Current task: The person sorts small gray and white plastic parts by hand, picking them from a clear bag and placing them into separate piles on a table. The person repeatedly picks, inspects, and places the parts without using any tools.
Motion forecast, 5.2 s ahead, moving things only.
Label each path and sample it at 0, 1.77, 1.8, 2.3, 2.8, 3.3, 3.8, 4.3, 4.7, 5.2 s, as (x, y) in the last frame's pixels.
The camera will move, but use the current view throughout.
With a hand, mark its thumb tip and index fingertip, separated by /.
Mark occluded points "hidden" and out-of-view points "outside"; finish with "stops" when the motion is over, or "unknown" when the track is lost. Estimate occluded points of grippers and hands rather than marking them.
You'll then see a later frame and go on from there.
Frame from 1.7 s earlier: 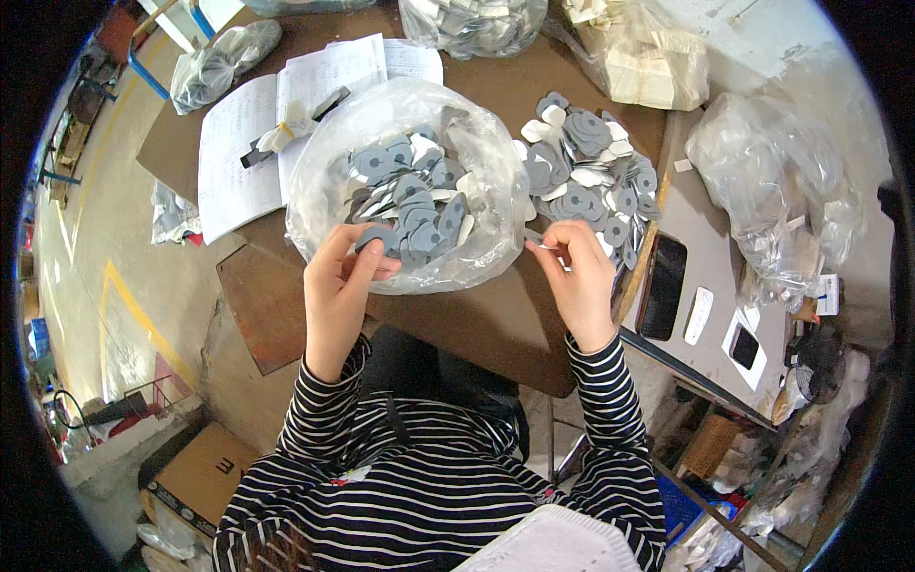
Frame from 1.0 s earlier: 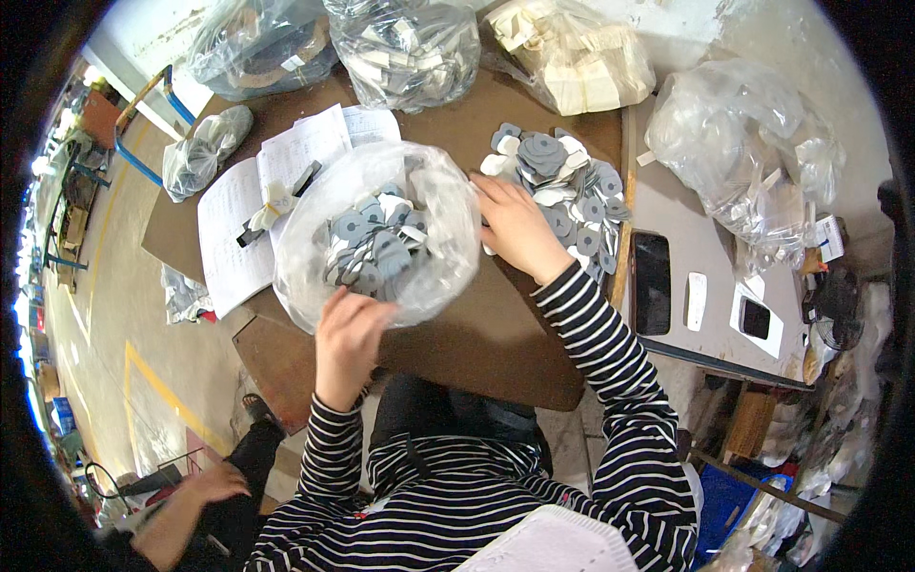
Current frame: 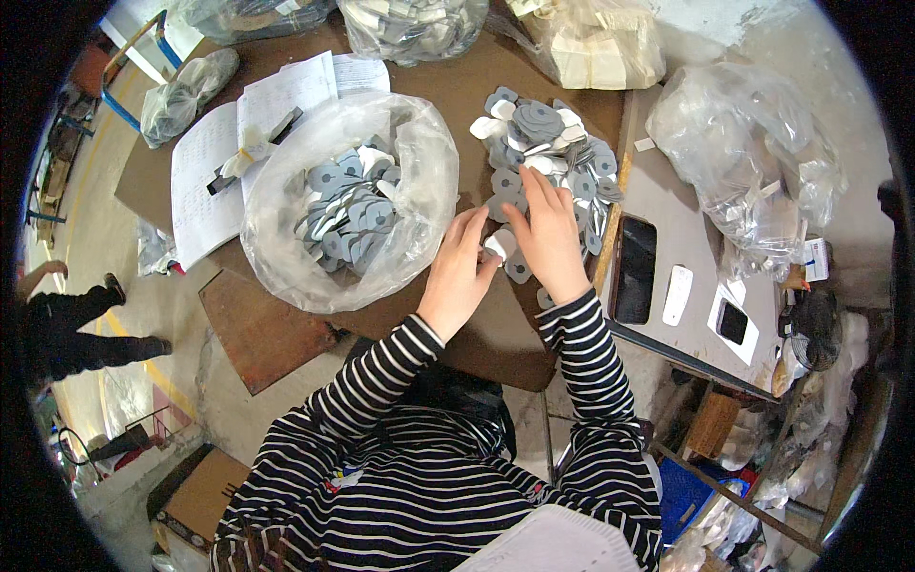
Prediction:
small stack of gray and white pieces: (509, 204) (374, 241) (370, 241) (323, 243) (314, 256) (326, 252) (332, 257) (331, 258) (327, 253) (310, 257)
left hand: (493, 257)/(485, 207) (368, 254)/(375, 226) (361, 254)/(367, 228) (317, 251)/(317, 233) (319, 262)/(327, 234) (331, 255)/(327, 235) (340, 262)/(346, 237) (340, 260)/(354, 245) (326, 258)/(336, 234) (312, 258)/(308, 216)
right hand: (512, 210)/(526, 170) (397, 228)/(390, 203) (392, 225)/(385, 201) (320, 250)/(306, 222) (335, 243)/(321, 207) (346, 231)/(339, 215) (337, 260)/(322, 238) (341, 245)/(335, 233) (350, 207)/(347, 178) (392, 177)/(388, 155)

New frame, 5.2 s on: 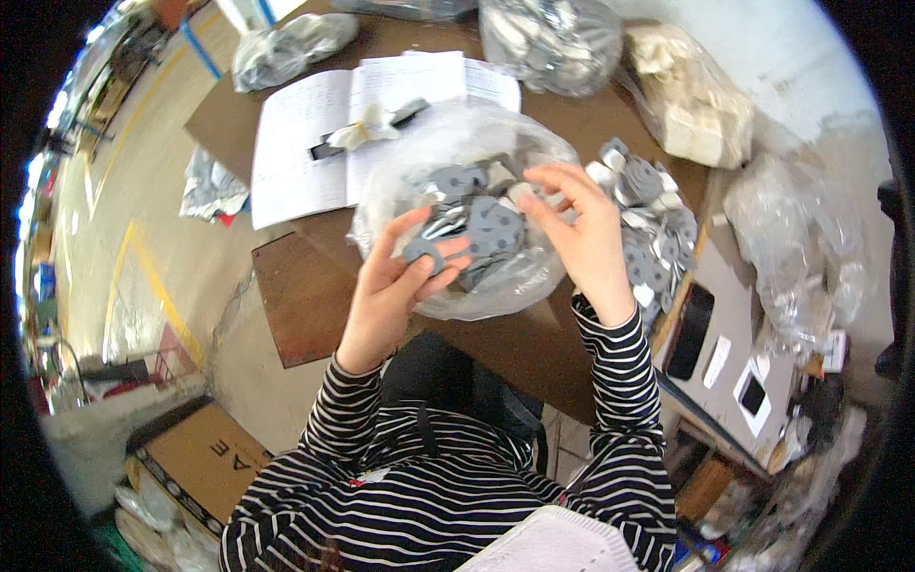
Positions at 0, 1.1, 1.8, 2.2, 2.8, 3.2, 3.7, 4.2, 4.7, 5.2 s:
few gray and white pieces: hidden (587, 304) (608, 324) (611, 331) (567, 307) (486, 271) (464, 264) (444, 264) hidden hidden
left hand: (431, 258)/(429, 214) (569, 314)/(580, 304) (593, 335)/(611, 292) (586, 332)/(592, 315) (551, 319)/(551, 300) (478, 286)/(476, 260) (453, 273)/(456, 245) (447, 264)/(435, 246) (542, 273)/(552, 252) (581, 341)/(590, 329)
right hand: (529, 202)/(528, 180) (602, 291)/(606, 282) (636, 325)/(637, 317) (633, 340)/(637, 329) (583, 306)/(589, 294) (578, 220)/(586, 190) (485, 256)/(475, 246) (548, 206)/(558, 171) (635, 331)/(656, 309) (619, 305)/(644, 276)

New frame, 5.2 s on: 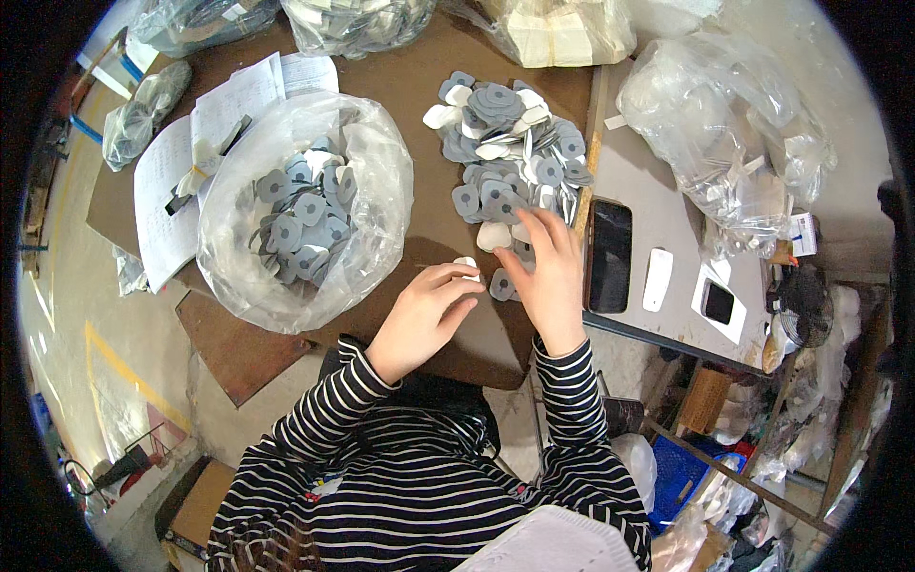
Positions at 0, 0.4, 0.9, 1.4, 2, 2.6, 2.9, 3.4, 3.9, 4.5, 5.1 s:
thick stack of gray pieces: (497, 197) (489, 186) (509, 177) (440, 276) (362, 268) (256, 286) (220, 291) (232, 290) (229, 292) (252, 286) (234, 289)
left hand: (471, 303)/(477, 287) (446, 275)/(451, 255) (449, 279)/(458, 267) (426, 251)/(451, 201) (373, 264)/(372, 222) (273, 273)/(242, 249) (229, 276)/(219, 250) (263, 281)/(239, 252) (255, 277)/(236, 254) (274, 277)/(259, 255) (251, 271)/(245, 241)
right hand: (507, 251)/(526, 210) (487, 209)/(495, 171) (511, 186)/(527, 167) (445, 288)/(446, 244) (394, 288)/(393, 237) (312, 271)/(311, 254) (295, 219)/(292, 195) (282, 241)/(271, 225) (307, 209)/(295, 176) (300, 257)/(292, 237) (289, 253)/(274, 230)

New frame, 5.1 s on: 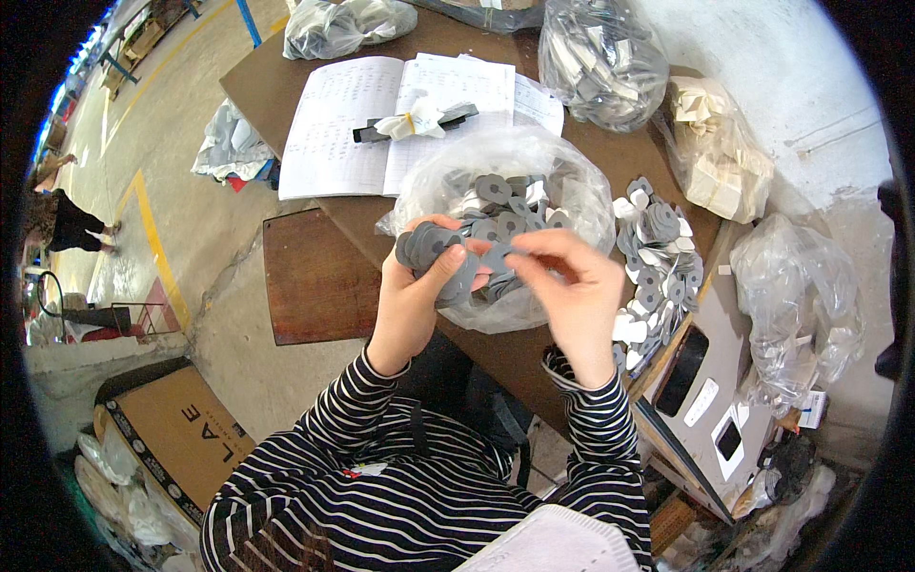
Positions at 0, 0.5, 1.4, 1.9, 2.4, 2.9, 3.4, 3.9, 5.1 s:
thick stack of gray pieces: (435, 257) (462, 273) (465, 270) (463, 272) (465, 263) (474, 267) (476, 261) (469, 259) (442, 271)
left hand: (460, 252)/(456, 220) (477, 267)/(487, 256) (474, 265)/(489, 258) (465, 258)/(492, 239) (466, 260)/(483, 253) (487, 267)/(495, 246) (488, 261)/(491, 237) (491, 268)/(487, 242) (454, 239)/(468, 215)
right hand: (514, 261)/(516, 235) (502, 260)/(507, 244) (510, 258)/(512, 218) (537, 236)/(527, 217) (550, 214)/(550, 187) (517, 239)/(511, 223) (527, 234)/(525, 209) (509, 236)/(507, 217) (522, 223)/(526, 188)

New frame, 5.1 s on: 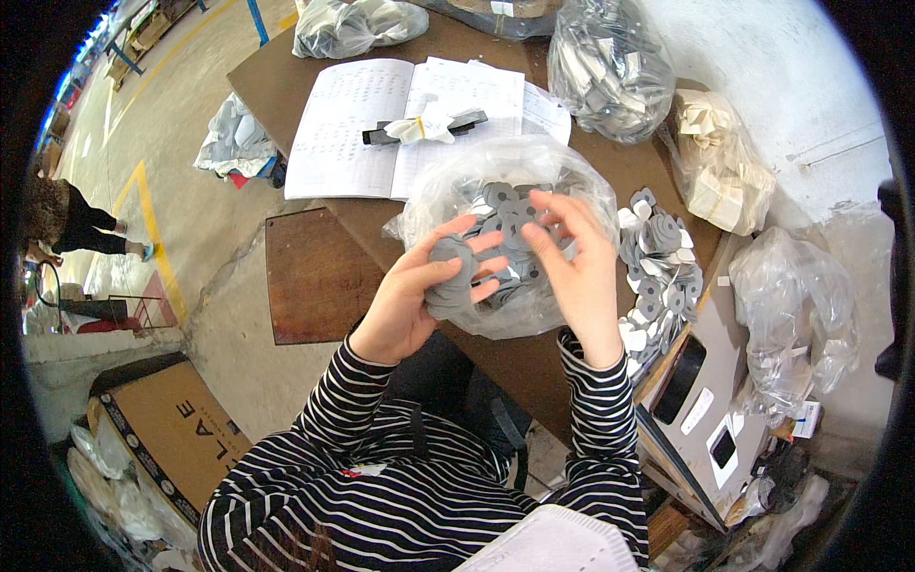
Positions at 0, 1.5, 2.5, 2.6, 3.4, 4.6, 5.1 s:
thick stack of gray pieces: (450, 276) (474, 267) (478, 277) (479, 280) (472, 273) (447, 255) (475, 256)
left hand: (464, 244)/(477, 221) (489, 271)/(494, 248) (492, 283)/(506, 269) (491, 284)/(507, 268) (481, 267)/(496, 229) (451, 261)/(466, 205) (466, 229)/(487, 201)
right hand: (531, 231)/(536, 197) (493, 267)/(501, 244) (501, 273)/(499, 255) (501, 272)/(499, 257) (525, 243)/(516, 225) (527, 231)/(532, 208) (489, 260)/(495, 264)

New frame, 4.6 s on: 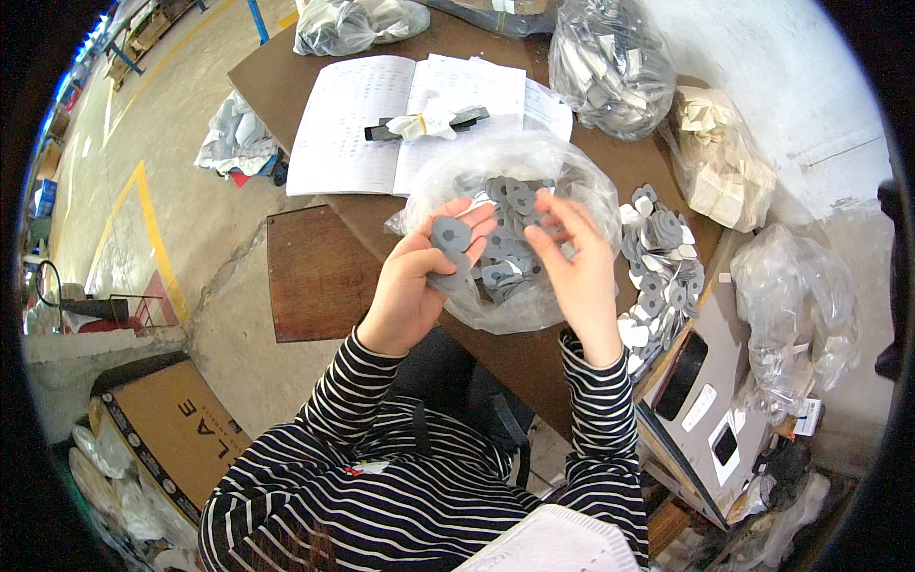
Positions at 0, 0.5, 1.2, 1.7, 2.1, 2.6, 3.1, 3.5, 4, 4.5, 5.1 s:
thick stack of gray pieces: (449, 252) (477, 252) (459, 230) hidden hidden hidden hidden hidden hidden hidden hidden
small stack of gray pieces: hidden hidden hidden hidden (679, 256) (685, 261) (672, 294) (578, 307) (522, 262) (483, 243) (477, 271)
left hand: (453, 257)/(467, 202) (467, 225)/(488, 198) (465, 217)/(470, 198) (479, 207)/(485, 176) (433, 226)/(429, 183) (452, 248)/(454, 221) (585, 309)/(591, 264) (574, 271)/(598, 270) (515, 269)/(531, 250) (478, 253)/(482, 236) (483, 267)/(503, 240)
right hand: (528, 227)/(533, 204) (491, 256)/(497, 261) (604, 289)/(617, 273) (606, 211)/(620, 181) (678, 254)/(687, 256) (679, 267)/(692, 254) (668, 304)/(677, 274) (570, 310)/(586, 269) (547, 279)/(548, 251) (528, 243)/(534, 215) (536, 233)/(534, 221)

